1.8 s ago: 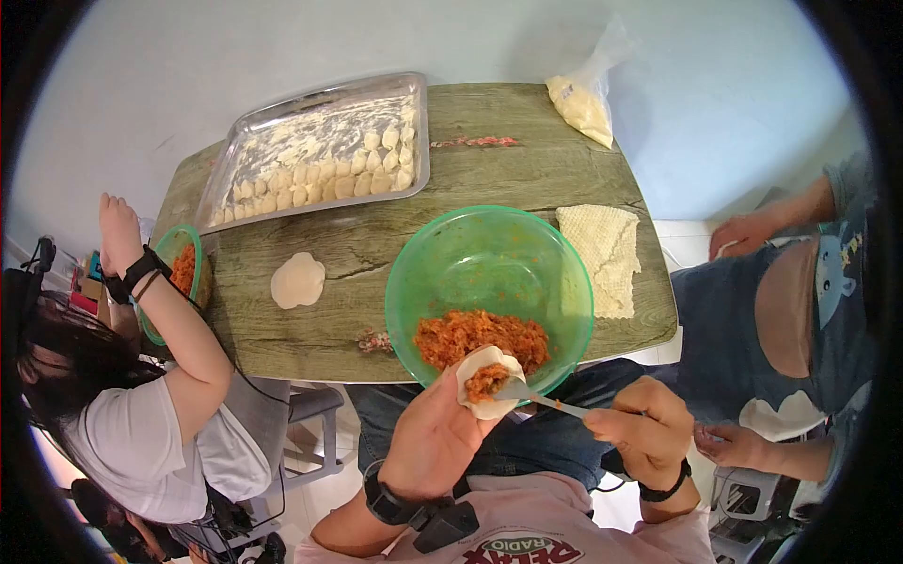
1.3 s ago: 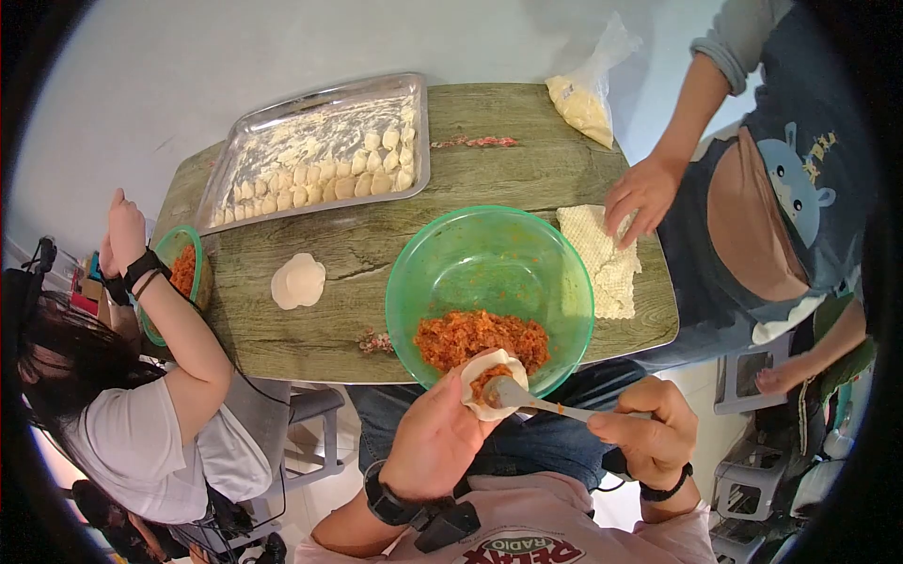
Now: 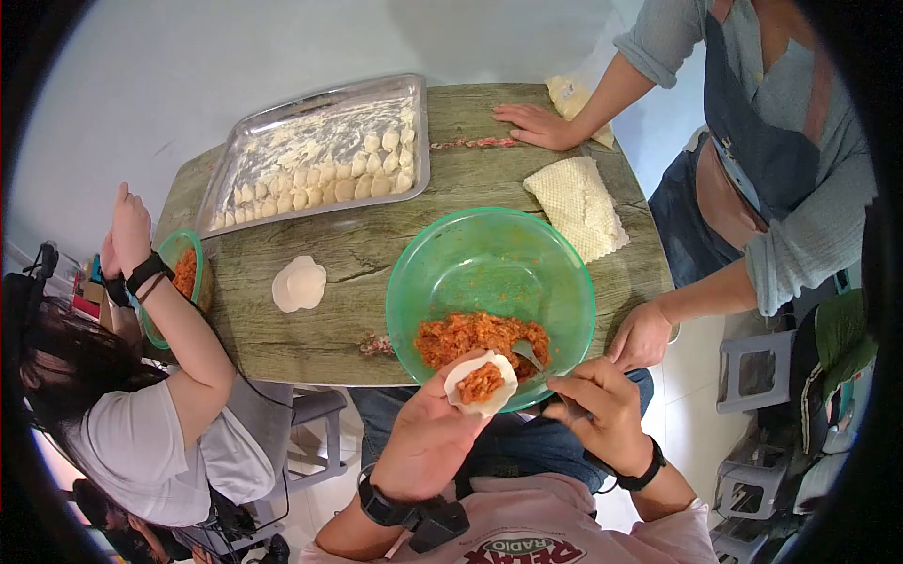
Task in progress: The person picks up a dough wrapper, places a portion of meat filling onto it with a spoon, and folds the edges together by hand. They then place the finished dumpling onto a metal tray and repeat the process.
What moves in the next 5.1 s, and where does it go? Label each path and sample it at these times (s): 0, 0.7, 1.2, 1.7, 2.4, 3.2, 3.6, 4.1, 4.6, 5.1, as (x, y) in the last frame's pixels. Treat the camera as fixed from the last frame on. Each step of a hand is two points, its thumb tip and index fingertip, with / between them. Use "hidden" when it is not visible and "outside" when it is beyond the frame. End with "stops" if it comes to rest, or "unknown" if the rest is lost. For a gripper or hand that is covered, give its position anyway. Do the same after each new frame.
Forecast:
white dumpling wrapper with filling: (481, 382) (426, 384) (426, 386) (473, 395) (508, 406) (518, 442) (523, 439) (515, 422) (522, 419) (526, 422)
metal spoon: (550, 381) (555, 378) (559, 345) stops
left hand: (480, 419)/(480, 350) (429, 412)/(426, 360) (428, 410)/(424, 362) (473, 414)/(473, 370) (508, 428)/(510, 382) (534, 453)/(519, 415) (538, 452)/(527, 417) (518, 430)/(517, 402) (531, 432)/(525, 394) (539, 437)/(534, 398)
right hand: (552, 409)/(559, 381) (602, 369)/(593, 372) (596, 347)/(587, 341) (549, 405)/(540, 405) (524, 443)/(526, 380) (547, 438)/(544, 414) (552, 430)/(554, 419) (549, 413)/(548, 407) (554, 420)/(556, 401) (552, 422)/(560, 413)

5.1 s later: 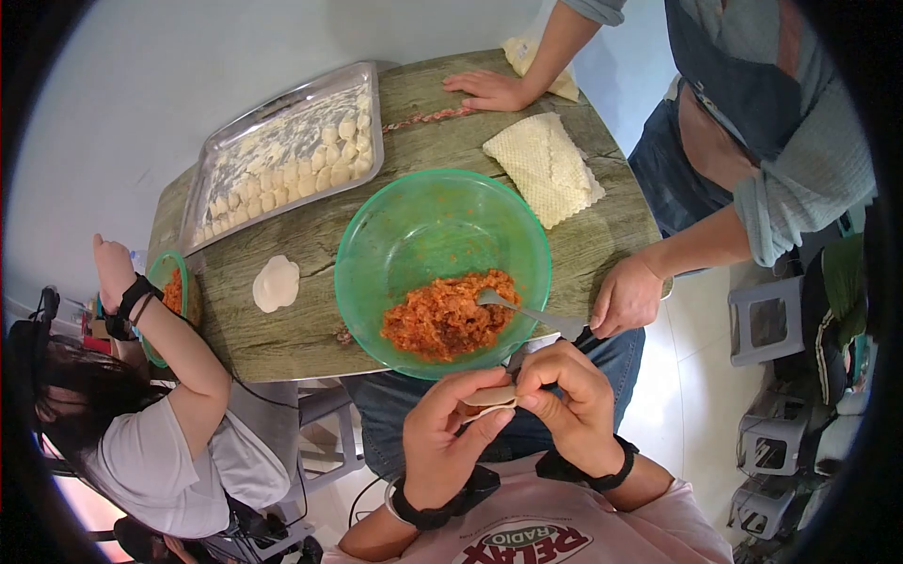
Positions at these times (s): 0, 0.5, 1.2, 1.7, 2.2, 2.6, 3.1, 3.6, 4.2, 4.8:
left hand: (506, 416)/(498, 373) (509, 414)/(497, 371) (505, 416)/(490, 372) (486, 414)/(474, 371) (484, 416)/(476, 374) (466, 416)/(459, 382) (460, 410)/(452, 397) (472, 411)/(459, 388) (474, 414)/(468, 400) (474, 413)/(463, 401)
right hand: (517, 400)/(526, 388) (516, 402)/(526, 392) (523, 400)/(528, 387) (519, 396)/(522, 376) (500, 417)/(488, 369) (498, 416)/(484, 380) (495, 418)/(485, 384) (499, 415)/(491, 380) (503, 412)/(498, 376) (504, 420)/(497, 385)

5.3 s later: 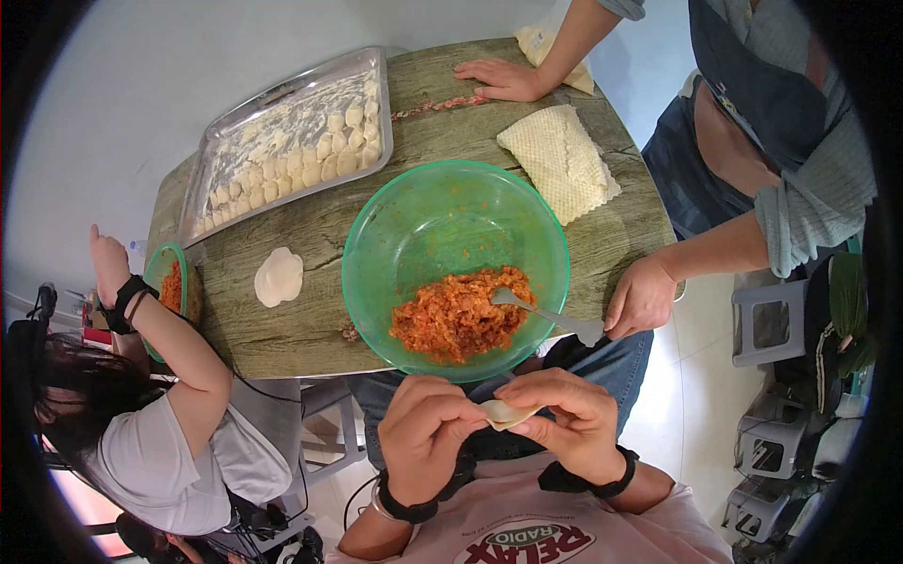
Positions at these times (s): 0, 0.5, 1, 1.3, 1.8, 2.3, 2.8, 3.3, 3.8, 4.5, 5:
left hand: (487, 419)/(474, 407) (494, 432)/(488, 411) (490, 431)/(489, 417) (488, 425)/(484, 409) (493, 429)/(489, 407) (491, 424)/(486, 411) (502, 428)/(491, 415) (501, 427)/(490, 412) (512, 428)/(495, 412) (505, 416)/(484, 370) (482, 411)/(481, 386)
right hand: (511, 427)/(510, 396) (516, 423)/(513, 393) (516, 426)/(511, 393) (510, 428)/(510, 400) (505, 422)/(506, 391) (501, 426)/(496, 396) (500, 428)/(493, 395) (493, 430)/(491, 391) (495, 428)/(492, 381) (511, 414)/(513, 367) (541, 397)/(514, 374)

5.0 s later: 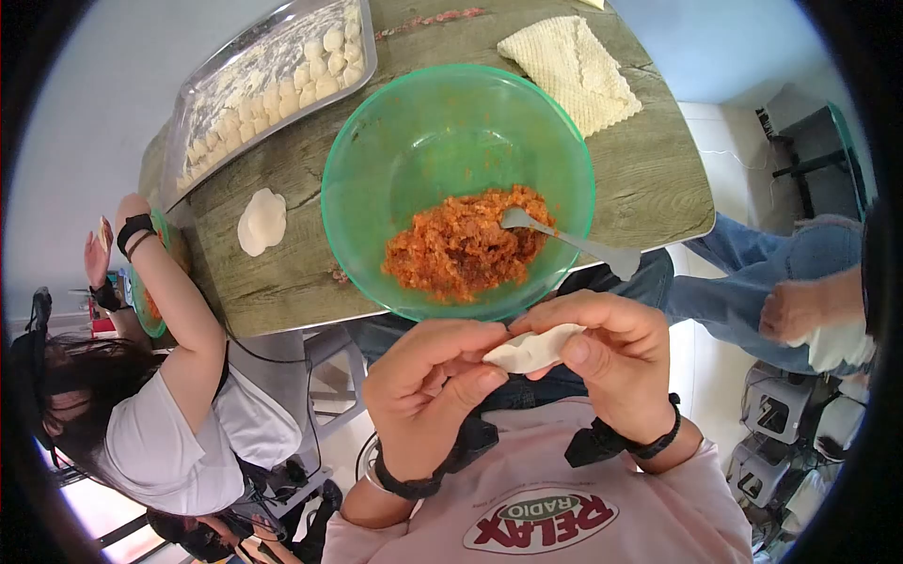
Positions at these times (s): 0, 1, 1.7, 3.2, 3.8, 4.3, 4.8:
white dumpling wrapper with filling: (533, 350) (529, 340) (532, 362) (501, 378) (484, 364) (424, 362) (485, 370)
left hand: (495, 367)/(493, 334) (484, 355)/(471, 338) (509, 365)/(498, 346) (455, 395)/(516, 286) (439, 356)/(494, 290) (357, 333)/(436, 312) (441, 332)/(526, 319)
right hand: (572, 350)/(536, 318) (575, 325)/(527, 311) (546, 361)/(521, 335) (540, 365)/(485, 349) (518, 355)/(499, 334) (486, 390)/(470, 290) (493, 316)/(428, 336)

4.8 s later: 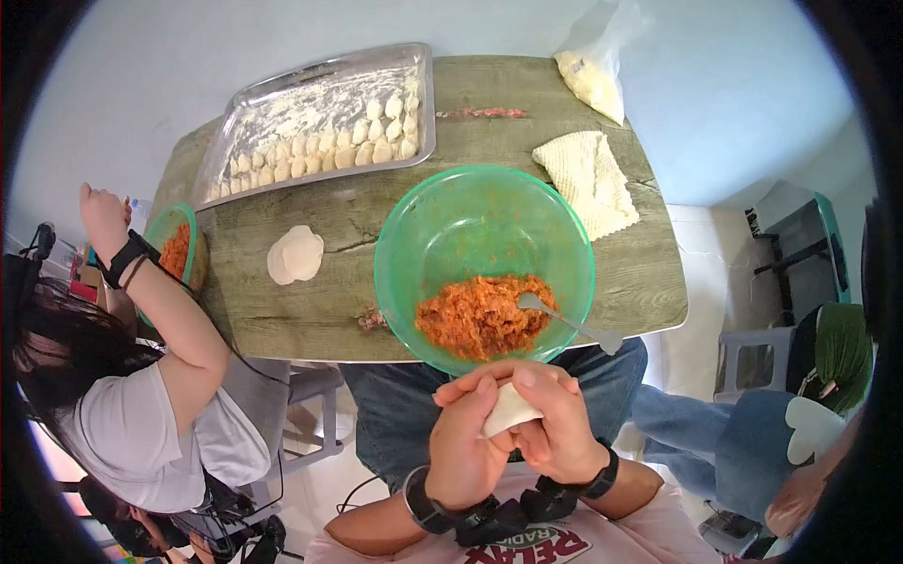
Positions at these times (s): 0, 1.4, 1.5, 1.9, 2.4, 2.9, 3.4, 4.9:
white dumpling wrapper with filling: (509, 407) (517, 446) (517, 442) (541, 450) (547, 430) (537, 420) (524, 421) (507, 405)
left hand: (477, 377)/(539, 375) (509, 412)/(543, 412) (495, 400)/(542, 413) (581, 479)/(558, 409) (536, 442)/(521, 416) (515, 418)/(503, 411) (511, 416)/(501, 399) (507, 431)/(498, 379)
right hand: (527, 365)/(466, 380) (514, 417)/(490, 414) (522, 407)/(496, 402) (605, 388)/(528, 381) (612, 398)/(537, 380) (625, 416)/(542, 367) (519, 439)/(508, 391) (519, 426)/(515, 384)

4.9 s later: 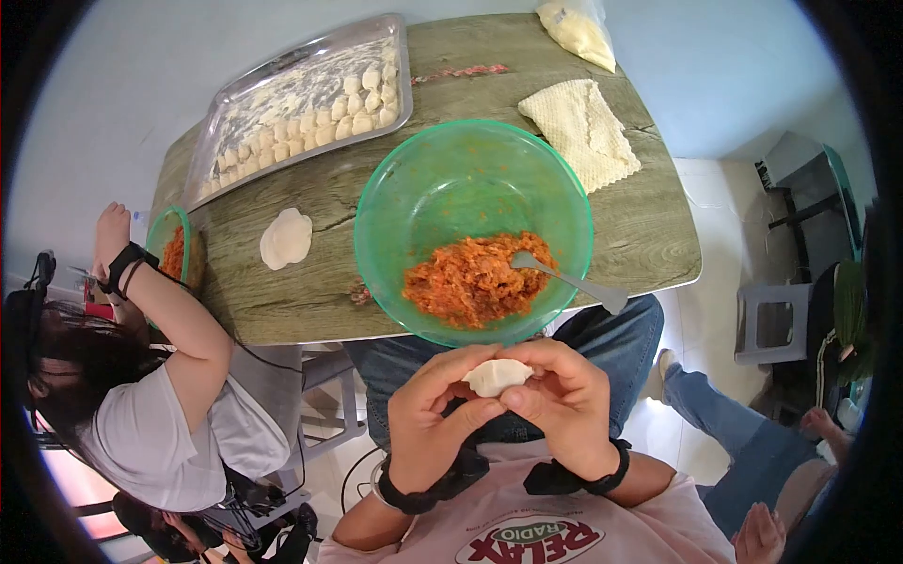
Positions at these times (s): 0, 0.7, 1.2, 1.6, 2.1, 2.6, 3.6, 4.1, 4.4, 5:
white dumpling wrapper with filling: (497, 376) (488, 395) (501, 401) (496, 395) (320, 122) (306, 79) (334, 93) (334, 93) (337, 94) (307, 87)
left hand: (500, 405)/(486, 348) (488, 418)/(484, 376) (473, 415)/(503, 380) (446, 395)/(489, 358) (309, 103)/(322, 103) (309, 70)/(305, 73) (331, 97)/(314, 93) (315, 90)/(313, 88) (324, 96)/(319, 93) (292, 92)/(289, 96)
right hand: (510, 400)/(505, 352) (511, 398)/(513, 389) (565, 427)/(560, 382) (574, 433)/(566, 406) (658, 276)/(655, 265) (630, 250)/(634, 238) (634, 250)/(635, 243) (633, 251)/(635, 246) (634, 252)/(634, 246) (628, 247)/(630, 242)

